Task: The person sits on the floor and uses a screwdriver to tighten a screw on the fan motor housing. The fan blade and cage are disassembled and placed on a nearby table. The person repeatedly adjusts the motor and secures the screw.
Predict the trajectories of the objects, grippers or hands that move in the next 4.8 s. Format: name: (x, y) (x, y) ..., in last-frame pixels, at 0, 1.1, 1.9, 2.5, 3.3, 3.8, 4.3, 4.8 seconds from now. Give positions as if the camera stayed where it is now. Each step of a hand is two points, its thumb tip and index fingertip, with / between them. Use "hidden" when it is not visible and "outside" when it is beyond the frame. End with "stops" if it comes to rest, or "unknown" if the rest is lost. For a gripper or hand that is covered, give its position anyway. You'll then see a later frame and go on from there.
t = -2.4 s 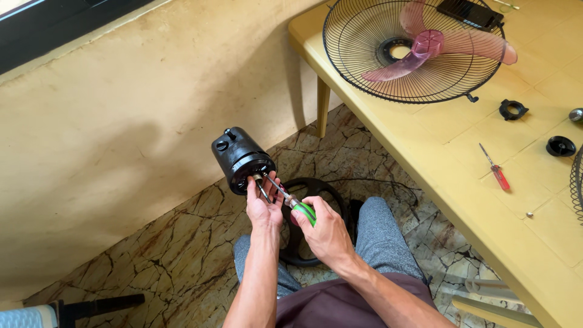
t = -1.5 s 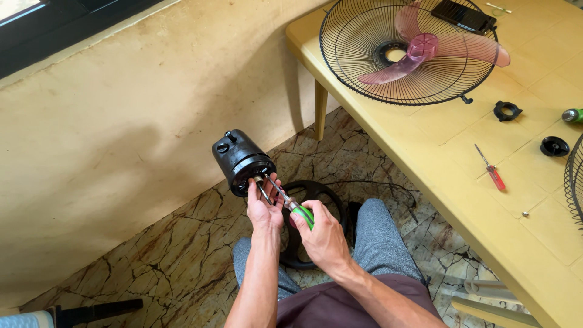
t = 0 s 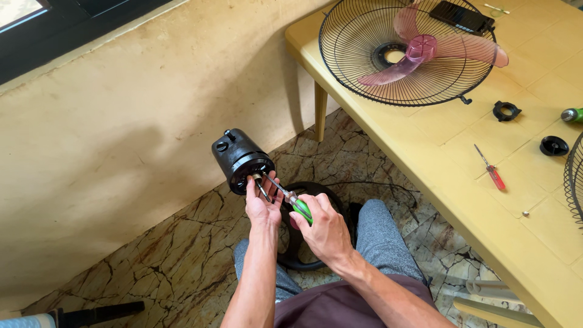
green-handled screwdriver: (296, 202) (307, 210) (331, 208) (340, 207) stops
black fan motor on stand: (242, 161) (238, 177) (251, 181) (257, 181) (257, 181) (258, 182) stops
left hand: (248, 178)/(265, 175) (257, 191)/(272, 187) (273, 198)/(287, 194) (280, 200)/(294, 197) (281, 199)/(295, 195) (282, 198)/(298, 200) (279, 227)/(284, 169) (277, 227)/(284, 172)
right hand: (292, 213)/(300, 198) (304, 221)/(320, 201) (338, 209)/(344, 202) (351, 206)/(354, 200) (352, 206)/(358, 197) (353, 202)/(354, 200) (351, 207)/(350, 204) (349, 208)/(349, 202)

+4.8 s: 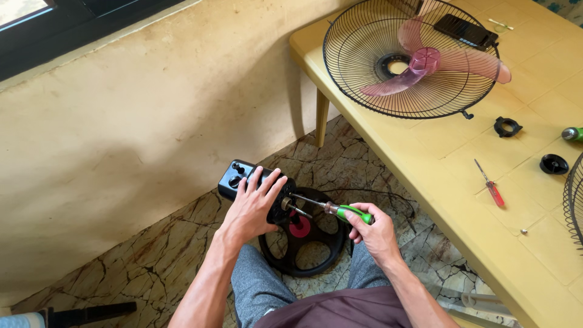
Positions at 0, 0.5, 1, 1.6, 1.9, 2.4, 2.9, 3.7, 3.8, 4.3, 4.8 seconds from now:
right hand: (348, 214)/(348, 208) (346, 215)/(348, 206) (353, 204)/(353, 201) (352, 203)/(350, 204) (352, 204)/(351, 202) (355, 204)/(355, 199) (357, 202)/(357, 198) (359, 195)/(356, 195) (356, 199)/(357, 195) (357, 199)/(358, 194) (354, 194)/(354, 194)

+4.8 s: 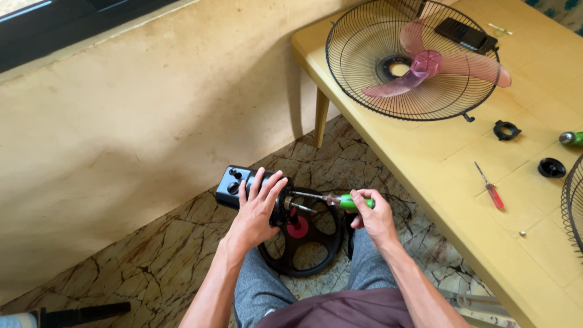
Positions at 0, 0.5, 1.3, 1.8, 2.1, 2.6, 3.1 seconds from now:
green-handled screwdriver: (340, 200) (353, 203) (479, 196) (481, 187) (485, 184) stops
black fan motor on stand: (253, 192) (256, 191) (267, 198) stops
left hand: (277, 230)/(285, 180) (274, 231)/(287, 178) (401, 232)/(397, 197) (448, 248)/(457, 207) (444, 249)/(460, 208) (445, 253)/(456, 209) (416, 239)/(417, 212)
right hand: (355, 195)/(355, 195) (366, 202)/(365, 195) (461, 209)/(479, 198) (461, 207)/(475, 188) (464, 212)/(481, 202) (509, 242)/(523, 239) (522, 239)/(526, 238)

